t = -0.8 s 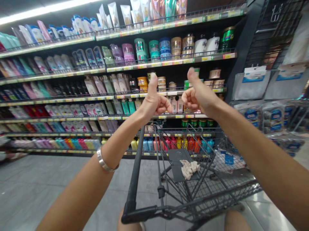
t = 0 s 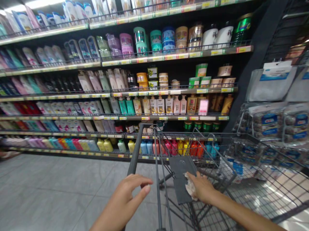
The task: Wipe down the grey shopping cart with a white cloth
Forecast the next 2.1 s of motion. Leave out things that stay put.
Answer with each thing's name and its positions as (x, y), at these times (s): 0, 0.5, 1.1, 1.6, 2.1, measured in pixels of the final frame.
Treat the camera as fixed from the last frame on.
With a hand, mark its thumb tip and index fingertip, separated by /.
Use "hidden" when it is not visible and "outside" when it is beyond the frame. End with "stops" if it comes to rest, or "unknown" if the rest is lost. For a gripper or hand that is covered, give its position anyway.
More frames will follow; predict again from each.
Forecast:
white cloth: (191, 187) (187, 177) (151, 204) (149, 157) (151, 137)
grey shopping cart: (208, 176) (208, 176) (205, 180) (202, 178) (199, 177)
left hand: (149, 186)/(153, 184) (141, 180)/(144, 187) (136, 183)/(130, 169) (134, 184)/(129, 171) (134, 183)/(128, 171)
right hand: (198, 196)/(188, 175) (192, 178)/(186, 180) (164, 210)/(143, 205) (155, 160)/(144, 160) (153, 137)/(148, 138)

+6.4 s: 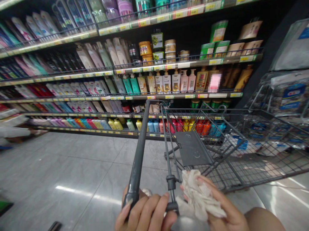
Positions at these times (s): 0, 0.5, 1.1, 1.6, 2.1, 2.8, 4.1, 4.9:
white cloth: (199, 196) (186, 195) (215, 181) (199, 166) (176, 159) (220, 157) (199, 162) (194, 175)
grey shopping cart: hidden hidden (211, 150) (207, 142) (208, 138) (212, 138) (210, 141) (211, 144)
right hand: (202, 204)/(193, 185) (188, 207)/(179, 191) (218, 187)/(210, 182) (204, 169)/(196, 164) (178, 165)/(173, 157) (226, 157)/(221, 156) (205, 168)/(199, 162) (197, 185)/(195, 180)

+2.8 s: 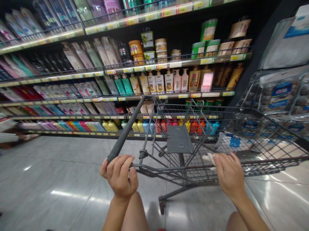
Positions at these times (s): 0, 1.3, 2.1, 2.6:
white cloth: (209, 158) (188, 166) (182, 179) (177, 176)
left hand: (131, 168)/(133, 158) (167, 175)/(169, 169) (162, 177)/(169, 168) (164, 178)/(169, 168)
right hand: (214, 159)/(210, 158) (194, 171)/(188, 165) (186, 190)/(183, 185) (183, 182)/(176, 178)

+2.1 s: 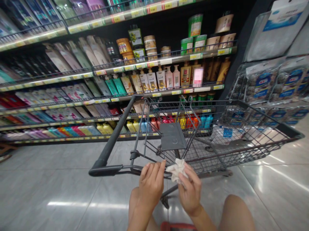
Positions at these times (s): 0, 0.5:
right hand: (182, 180)/(178, 175) (180, 174)/(173, 171)

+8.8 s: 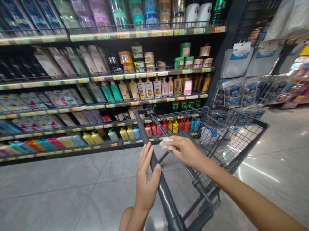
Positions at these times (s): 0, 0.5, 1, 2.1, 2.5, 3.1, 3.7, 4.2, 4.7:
white cloth: (167, 144) (186, 141) (182, 160) (154, 127) (149, 119) (164, 136) (186, 164) (215, 184) (194, 227)
grey shopping cart: (203, 146) (202, 146) (197, 144) (196, 145) (198, 145) (205, 150) (213, 150) (211, 152) (207, 154)
left hand: (158, 164)/(155, 147) (152, 146)/(154, 145) (150, 149)/(153, 148) (155, 155)/(159, 156) (159, 161)/(164, 162) (160, 163)/(166, 163) (160, 161)/(165, 161) (158, 162)/(165, 156) (160, 166)/(166, 157)
right hand: (170, 148)/(160, 147) (186, 140)/(182, 133) (184, 165)/(177, 157) (156, 126)/(152, 125) (147, 117)/(149, 116) (163, 138)/(161, 134) (186, 165)/(180, 160) (216, 184)/(211, 183) (190, 220)/(182, 219)

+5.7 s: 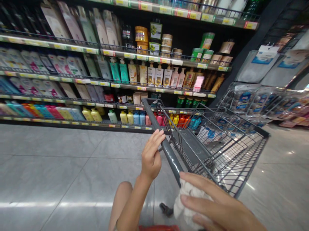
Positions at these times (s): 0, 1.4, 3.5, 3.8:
grey shopping cart: (205, 146) (207, 146) (223, 150) (223, 152)
left hand: (155, 148)/(166, 136) (161, 137)/(166, 130) (168, 140)/(165, 128) (167, 141)/(166, 128)

